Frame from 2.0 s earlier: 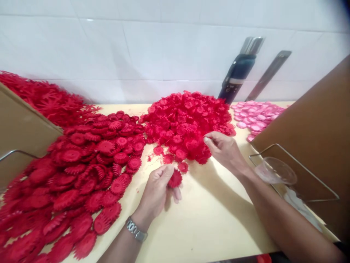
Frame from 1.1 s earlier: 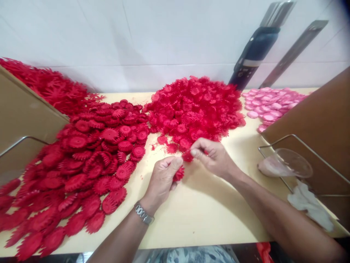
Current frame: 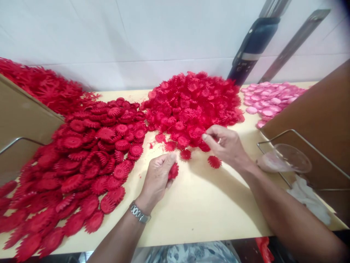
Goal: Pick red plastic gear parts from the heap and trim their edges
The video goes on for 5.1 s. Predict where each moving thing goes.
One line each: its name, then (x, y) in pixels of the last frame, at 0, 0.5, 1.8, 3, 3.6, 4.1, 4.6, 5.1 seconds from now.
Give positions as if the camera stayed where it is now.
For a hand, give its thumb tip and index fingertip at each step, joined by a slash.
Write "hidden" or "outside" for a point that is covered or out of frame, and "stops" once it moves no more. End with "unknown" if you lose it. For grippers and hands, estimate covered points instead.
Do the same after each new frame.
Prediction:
red gear-shaped piece stack: (173, 171) (177, 169) (178, 170) (177, 172) (177, 163) (177, 172) (180, 165) (176, 170)
left hand: (176, 151)/(175, 169) (185, 160)/(178, 170) (184, 158)/(176, 173) (181, 155)/(177, 171) (183, 158)/(183, 163) (182, 155)/(178, 170) (178, 153)/(182, 170) (183, 156)/(177, 171)
right hand: (204, 137)/(206, 145) (208, 132)/(205, 138) (191, 151)/(194, 155) (182, 162)/(184, 164) (216, 126)/(211, 124) (179, 165)/(183, 167) (214, 125)/(210, 126) (182, 161)/(183, 162)

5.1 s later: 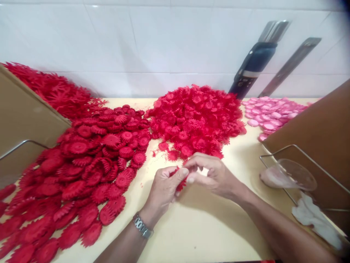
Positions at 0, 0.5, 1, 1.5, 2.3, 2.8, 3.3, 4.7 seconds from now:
red gear-shaped piece stack: (180, 181) (184, 179) (178, 178) (173, 171) (180, 168) (178, 168) (182, 171) (179, 167)
left hand: (188, 167)/(181, 182) (187, 168)/(188, 180) (183, 167)/(185, 168) (179, 166)/(180, 162) (184, 168)/(186, 162) (181, 165)/(183, 164) (182, 165)/(188, 163) (181, 165)/(185, 165)
right hand: (188, 172)/(188, 173) (220, 136)/(216, 137) (219, 172)/(218, 177) (206, 138)/(203, 140) (182, 159)/(179, 165) (211, 127)/(204, 128) (178, 164)/(176, 169) (214, 132)/(205, 127)

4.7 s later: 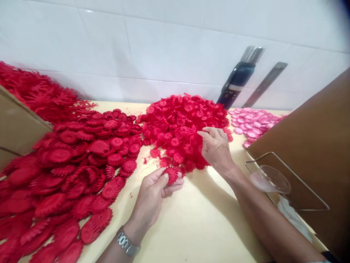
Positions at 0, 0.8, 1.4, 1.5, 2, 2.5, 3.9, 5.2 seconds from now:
red gear-shaped piece stack: (171, 176) (169, 179) (174, 179) (175, 184) (168, 179) (165, 184) (160, 183) (160, 178)
left hand: (173, 173)/(176, 174) (173, 174)/(177, 176) (176, 177)/(179, 183) (177, 177)/(180, 184) (171, 173)/(173, 179) (172, 172)/(166, 184) (165, 169)/(160, 184) (165, 168)/(161, 180)
right hand: (204, 140)/(196, 135) (185, 153)/(179, 157) (183, 156)/(182, 162) (197, 142)/(193, 145) (214, 129)/(208, 127) (174, 166)/(171, 161) (165, 177)/(166, 175) (165, 175)/(166, 173)

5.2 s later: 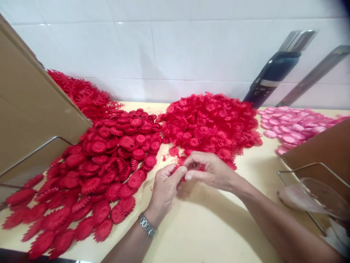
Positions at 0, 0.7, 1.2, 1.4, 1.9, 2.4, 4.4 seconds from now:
red gear-shaped piece stack: (180, 175) (186, 175) (182, 176) (180, 182) (185, 175) (184, 168) hidden
left hand: (186, 166)/(181, 177) (191, 174)/(188, 184) (188, 168)/(181, 180) (185, 165)/(182, 179) (186, 168)/(188, 171) (180, 163)/(177, 169) (191, 176)/(194, 181)
right hand: (185, 173)/(187, 172) (216, 138)/(213, 142) (193, 159)/(191, 162) (183, 175)/(187, 177) (227, 131)/(224, 133) (179, 177)/(184, 178) (253, 156)/(250, 157)

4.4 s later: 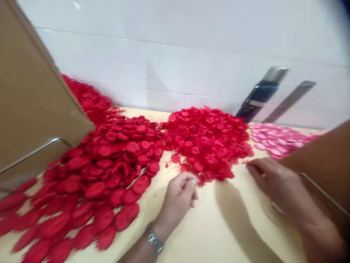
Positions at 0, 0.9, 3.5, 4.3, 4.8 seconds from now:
thick dark red gear-shaped stack: hidden (137, 188) (293, 189) (303, 187) (304, 190)
left hand: (195, 182)/(197, 186) (202, 215)/(211, 222) (211, 198)/(205, 196) (214, 199)/(209, 200) (212, 197)/(208, 195)
right hand: (247, 164)/(244, 165) (138, 193)/(136, 186) (300, 196)/(297, 198) (312, 192)/(308, 196) (314, 192)/(305, 195)

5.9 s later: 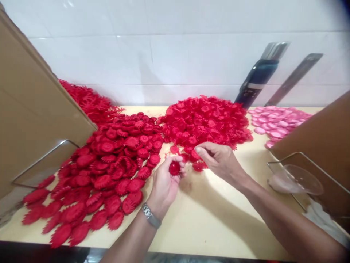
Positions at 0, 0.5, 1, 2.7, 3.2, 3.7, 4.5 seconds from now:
thick dark red gear-shaped stack: (174, 168) hidden hidden hidden hidden hidden (176, 155)
left hand: (178, 157)/(182, 161) (170, 133)/(175, 129) (153, 136)/(161, 128) (150, 140)/(157, 129) (154, 139)/(167, 129) (151, 142)/(166, 128) (167, 141)/(177, 140)
right hand: (197, 151)/(196, 159) (166, 123)/(161, 120) (161, 131)/(161, 124) (151, 147)/(154, 127) (154, 142)/(157, 123) (157, 144)/(159, 123) (182, 124)/(176, 123)

